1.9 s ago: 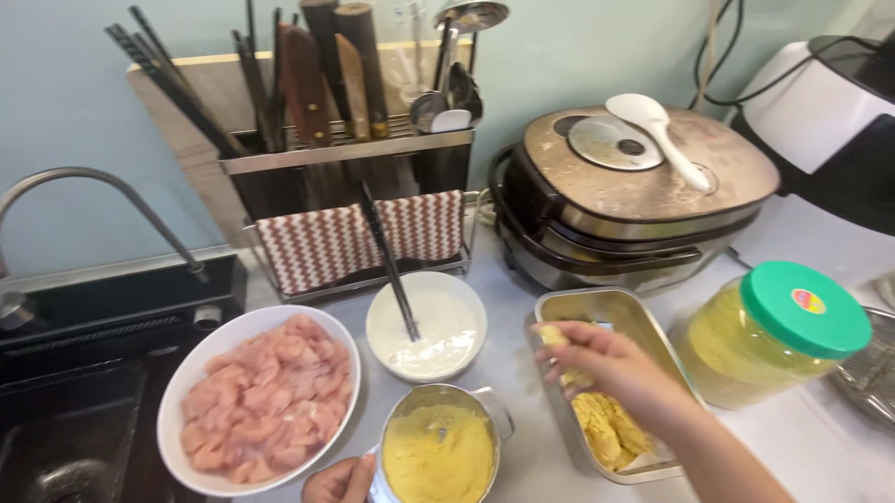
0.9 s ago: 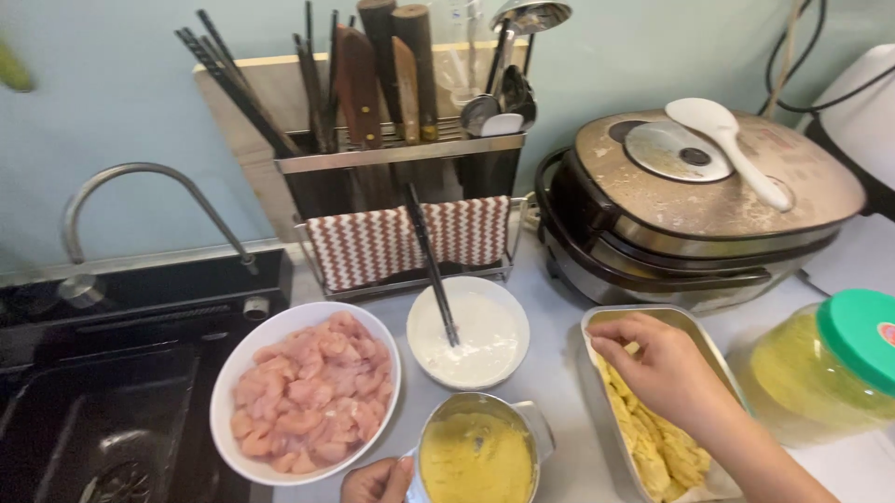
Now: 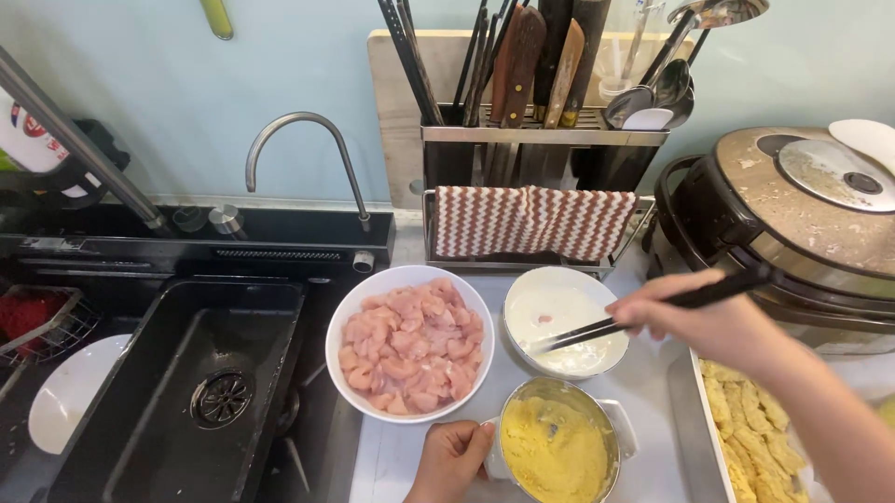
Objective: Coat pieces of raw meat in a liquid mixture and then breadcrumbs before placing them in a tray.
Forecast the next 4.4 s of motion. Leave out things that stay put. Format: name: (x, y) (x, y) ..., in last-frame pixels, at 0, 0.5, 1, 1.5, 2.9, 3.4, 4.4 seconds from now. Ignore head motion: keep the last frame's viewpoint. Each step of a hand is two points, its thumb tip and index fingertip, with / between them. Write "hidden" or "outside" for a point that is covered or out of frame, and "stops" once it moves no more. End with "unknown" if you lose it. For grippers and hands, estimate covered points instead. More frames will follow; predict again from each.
pair of black chopsticks: (654, 307) (677, 324) (683, 320) (669, 321) (726, 328) (800, 329) (811, 348)
strip of meat: (545, 319) (545, 319) (532, 315) (533, 309) (560, 299) (607, 289) (626, 316)
right hand: (619, 309)/(614, 310) (635, 337)/(627, 321) (716, 282)/(672, 313) (675, 294)/(650, 313) (772, 292)/(715, 320) (850, 291)/(779, 320) (833, 306)/(771, 338)

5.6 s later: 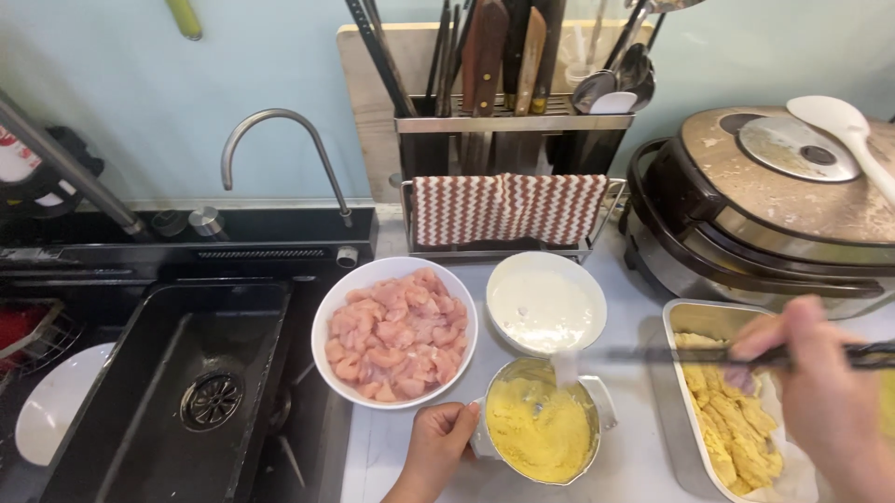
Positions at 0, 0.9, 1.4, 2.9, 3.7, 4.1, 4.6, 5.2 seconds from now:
pair of black chopsticks: (734, 356) (525, 240) (511, 232) stops
strip of meat: (565, 369) (519, 409) hidden (520, 423) (517, 421) (513, 421) (513, 416) (533, 397)
right hand: (806, 312)/(756, 352) (516, 224)/(531, 239) (511, 451)/(520, 468) (515, 438)/(502, 399) (520, 431)/(505, 410) (515, 428)/(503, 396) (521, 427)/(506, 404) (525, 410)/(516, 387)

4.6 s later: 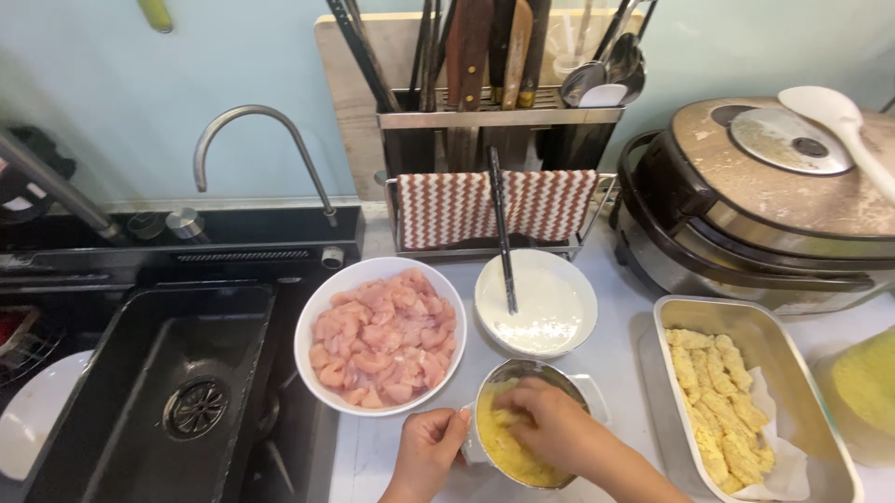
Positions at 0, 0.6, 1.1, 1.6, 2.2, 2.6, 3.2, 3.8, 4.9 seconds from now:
pair of black chopsticks: (502, 231) (502, 231) (502, 231) (502, 231) (502, 231) (502, 231) (599, 259) (642, 284) (693, 293)
metal cup of yellow breadcrumbs: (531, 423) (521, 417) (514, 414) (534, 416) (530, 421) (528, 423) (539, 418) (533, 419) (540, 416)
strip of meat: (506, 418) (526, 399) (767, 409) hidden hidden hidden hidden hidden hidden
left hand: (466, 414)/(461, 447) (456, 417)/(458, 436) (468, 409)/(471, 420) (469, 411)/(467, 439) (469, 411)/(466, 441) (466, 413)/(466, 440) (473, 419)/(473, 447) (467, 415)/(468, 443) (473, 416)/(475, 442)
right hand: (514, 430)/(499, 406) (518, 413)/(508, 389) (758, 416)/(753, 399) (558, 446)/(530, 400) (523, 411)/(504, 376) (506, 368)/(509, 361) (579, 211)/(592, 257) (612, 264)/(598, 270) (694, 257)/(660, 284)

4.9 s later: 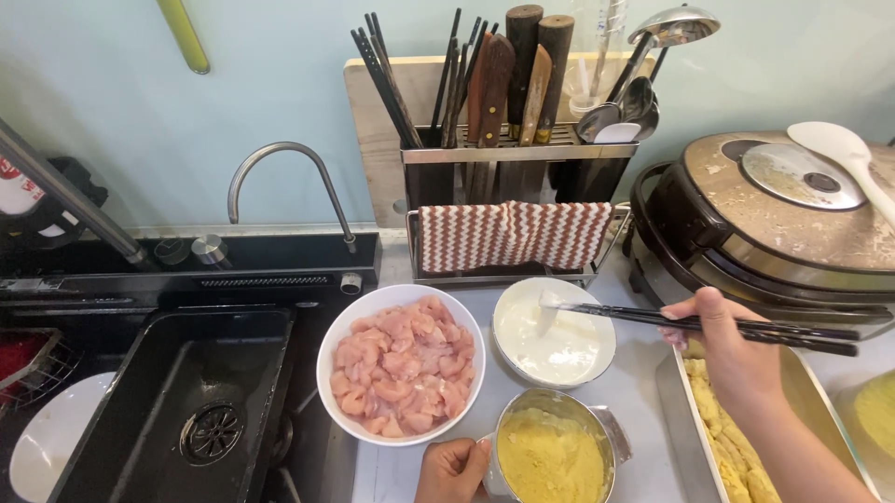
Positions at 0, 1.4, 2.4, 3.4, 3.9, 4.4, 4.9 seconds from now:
pair of black chopsticks: (706, 326) (793, 322) (797, 328) (797, 330) (756, 392) (687, 332) (518, 264)
strip of meat: (547, 312) (588, 294) (598, 312) (610, 313) (573, 409) (541, 438) (541, 438)
right hand: (707, 292)/(674, 317) (810, 282)/(757, 308) (793, 286)/(748, 317) (800, 289)/(755, 316) (774, 353)/(741, 386) (658, 300)/(641, 338) (528, 277)/(543, 257)

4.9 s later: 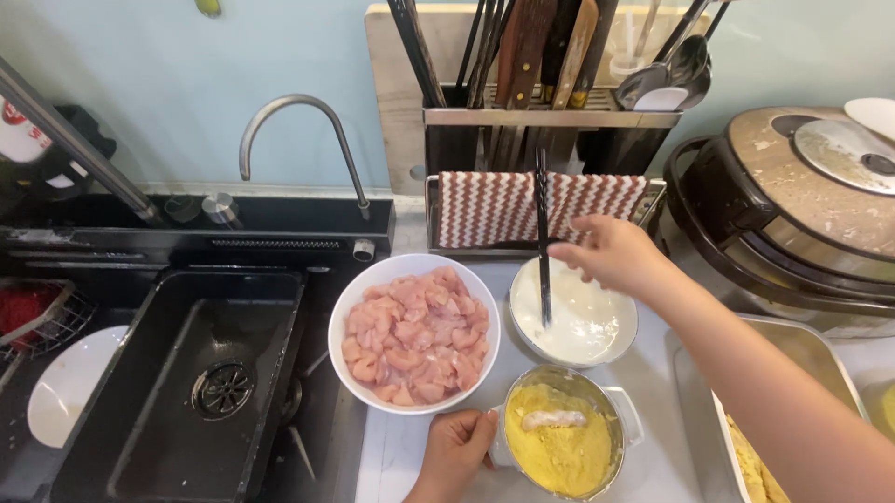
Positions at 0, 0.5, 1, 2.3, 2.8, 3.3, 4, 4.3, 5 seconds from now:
strip of meat: (554, 419) (554, 419) hidden (527, 419) (544, 430) (532, 422) (531, 435) (532, 424) (541, 439)
right hand: (553, 252)/(569, 232) (545, 487)/(540, 467) (548, 444)/(539, 420) (539, 452)/(522, 396) (540, 447)/(520, 410) (536, 445)/(521, 399) (541, 445)/(523, 412) (541, 440)/(523, 398) (543, 447)/(526, 415)

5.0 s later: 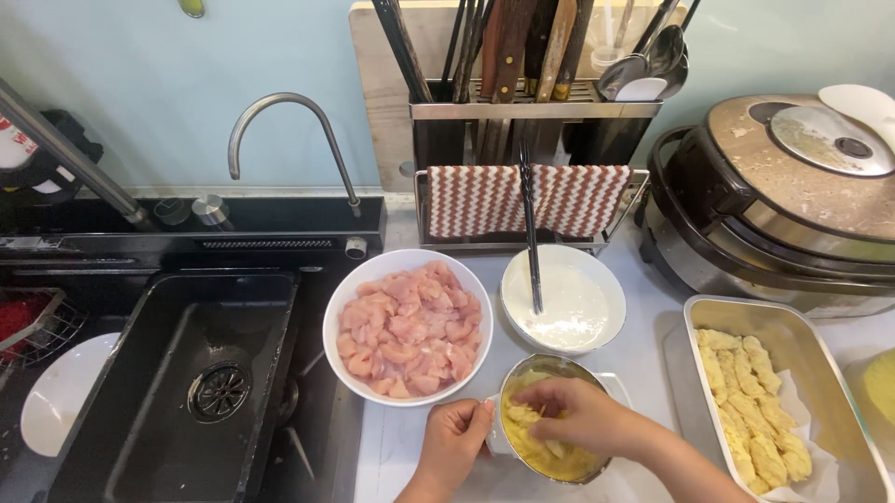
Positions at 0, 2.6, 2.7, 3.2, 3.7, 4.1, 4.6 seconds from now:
pair of black chopsticks: (531, 229) (540, 243) (600, 248) (667, 262) (654, 278) (694, 283) (706, 284)
left hand: (489, 405)/(484, 437) (489, 427)/(492, 450) (486, 424)/(485, 451) (494, 421)/(487, 447) (494, 420)/(482, 447) (389, 407)/(391, 394) (353, 387)/(370, 360)
right hand: (536, 429)/(519, 400) (527, 247)/(539, 257) (571, 228)/(587, 265) (631, 250)/(617, 256) (621, 267)/(606, 271) (655, 267)/(643, 277) (658, 281)/(654, 286)

